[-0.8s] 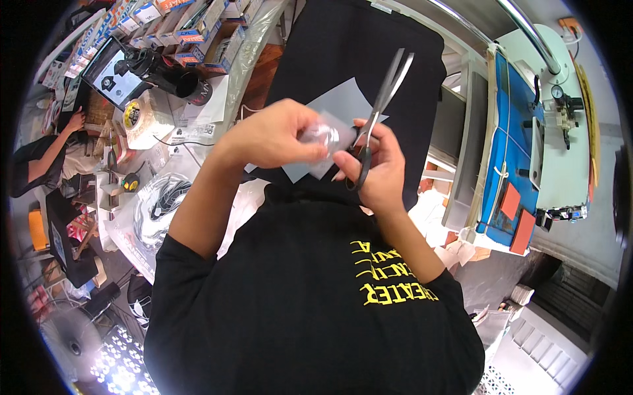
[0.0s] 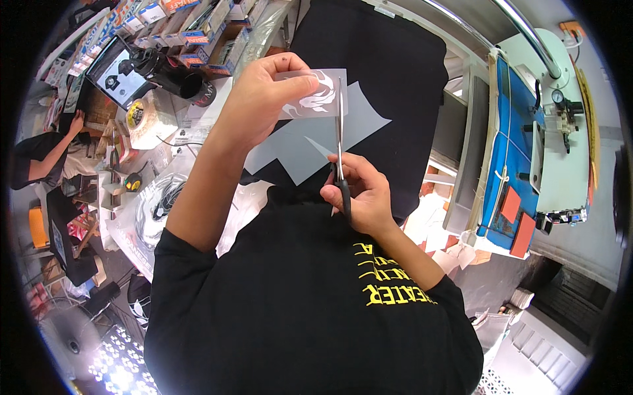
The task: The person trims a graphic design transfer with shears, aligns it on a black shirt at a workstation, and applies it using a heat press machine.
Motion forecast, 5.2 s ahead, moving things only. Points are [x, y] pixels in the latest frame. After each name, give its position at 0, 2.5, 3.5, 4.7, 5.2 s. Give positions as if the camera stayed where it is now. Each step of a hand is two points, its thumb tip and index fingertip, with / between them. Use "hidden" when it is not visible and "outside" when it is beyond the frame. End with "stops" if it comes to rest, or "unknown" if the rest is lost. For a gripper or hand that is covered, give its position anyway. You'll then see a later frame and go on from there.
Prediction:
small koi graphic transfer: [315, 94] [331, 80] [336, 97] [360, 137] [386, 62]
translucent gray film sheet: [316, 136] [300, 148] hidden hidden hidden
left hand: [315, 83]/[311, 85] [333, 172]/[339, 164] [239, 183]/[237, 181] [358, 138]/[354, 141] [363, 81]/[368, 67]
right hand: [321, 194]/[329, 161] [577, 61]/[575, 43] [341, 94]/[339, 80] [380, 119]/[375, 118] [398, 64]/[399, 66]

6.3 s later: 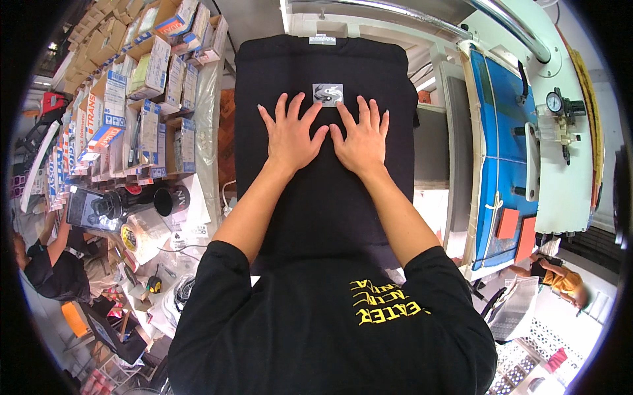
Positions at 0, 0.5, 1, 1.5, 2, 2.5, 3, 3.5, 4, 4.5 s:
left hand: [321, 125]/[317, 105] [311, 56]/[321, 54] [316, 122]/[320, 104] unknown

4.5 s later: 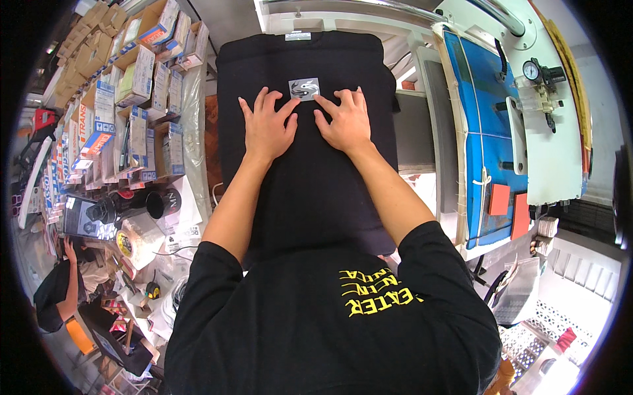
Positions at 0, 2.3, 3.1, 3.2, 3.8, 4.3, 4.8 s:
right hand: [319, 112]/[318, 96] [319, 111]/[318, 96] [320, 100]/[322, 95] [342, 88]/[343, 87] [425, 95]/[419, 89] [422, 89]/[420, 88] [422, 89]/[421, 89]

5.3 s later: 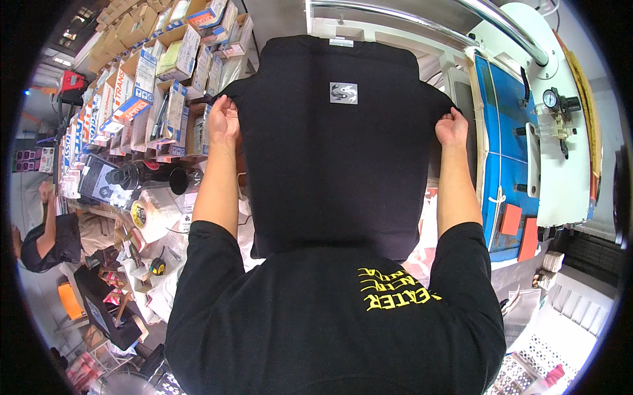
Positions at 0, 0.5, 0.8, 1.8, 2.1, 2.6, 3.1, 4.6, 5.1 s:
black T-shirt: [336, 146] [338, 147] [261, 245] stops
blue swing-away heat press head: [527, 156] [527, 156] [527, 156] [525, 163] [525, 155] [498, 163] [400, 159] [338, 147] [338, 147]
left hand: [224, 95]/[221, 98] [228, 104]/[229, 104] [320, 117]/[322, 104] [327, 110]/[326, 97] unknown
right hand: [451, 107]/[450, 107] [445, 104]/[438, 103] [384, 166]/[393, 152] [543, 224]/[549, 228] [541, 215]/[544, 222] [512, 228]/[519, 230] [410, 239]/[498, 229] [326, 239]/[340, 210] [325, 231]/[340, 211]

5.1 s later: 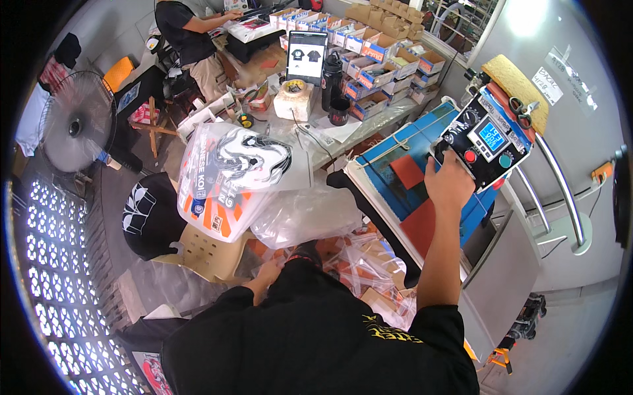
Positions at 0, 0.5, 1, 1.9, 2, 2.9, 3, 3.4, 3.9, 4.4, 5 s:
left hand: [283, 265]/[279, 265] [300, 247]/[295, 248] [319, 142]/[318, 144] [309, 85]/[318, 68] [309, 85]/[317, 68] [313, 209]/[314, 208] [329, 215]/[323, 216] [310, 245]/[307, 249] [289, 278]/[284, 275] [289, 286]/[287, 280] [296, 288]/[292, 281]
right hand: [433, 160]/[448, 155] [438, 162]/[450, 165] [444, 165]/[455, 164] [451, 170]/[457, 169] [451, 170]/[457, 169] [443, 165]/[454, 163] [438, 166]/[448, 166] [433, 160]/[448, 161] [428, 160]/[442, 157] stops

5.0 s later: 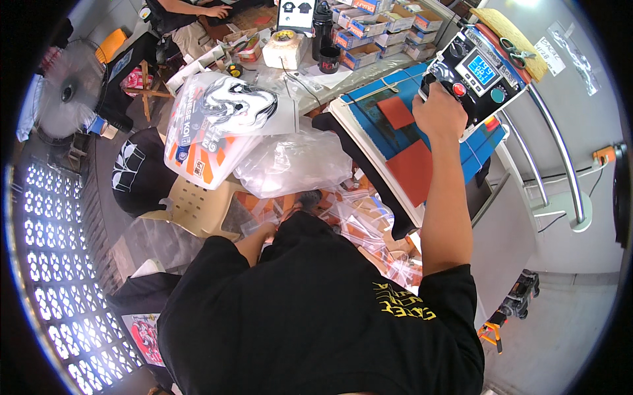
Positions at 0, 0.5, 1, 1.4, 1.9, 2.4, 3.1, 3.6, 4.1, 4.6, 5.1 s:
small koi graphic transfer: hidden hidden hidden hidden hidden [449, 105] [449, 105] [449, 105] [471, 129] [511, 189] [475, 215]
black T-shirt: [363, 163] [363, 163] [363, 163] [363, 163] [363, 163] [363, 163] [363, 163] [415, 130] [428, 158] [484, 231] [440, 235]
blue swing-away heat press head: [430, 114] [430, 114] [430, 114] [432, 112] [478, 152] [520, 201] [529, 248] [531, 264] [537, 175] stops
left hand: [280, 240]/[276, 234] [279, 240]/[274, 234] [277, 241]/[272, 235] [274, 237]/[272, 232] [270, 233]/[269, 228] [288, 188]/[287, 189] [369, 83]/[377, 104] [411, 73]/[410, 80] [489, 137]/[481, 134] [481, 176]/[497, 162] [428, 145]/[437, 141]
right hand: [420, 97]/[434, 95] [418, 97]/[432, 95] [418, 97]/[432, 94] [424, 105]/[439, 101] [476, 164]/[489, 170] [517, 244]/[523, 253] [519, 302]/[521, 311] [522, 317]/[523, 326] [534, 167]/[514, 168] [571, 227]/[589, 200] [532, 300]/[536, 281]

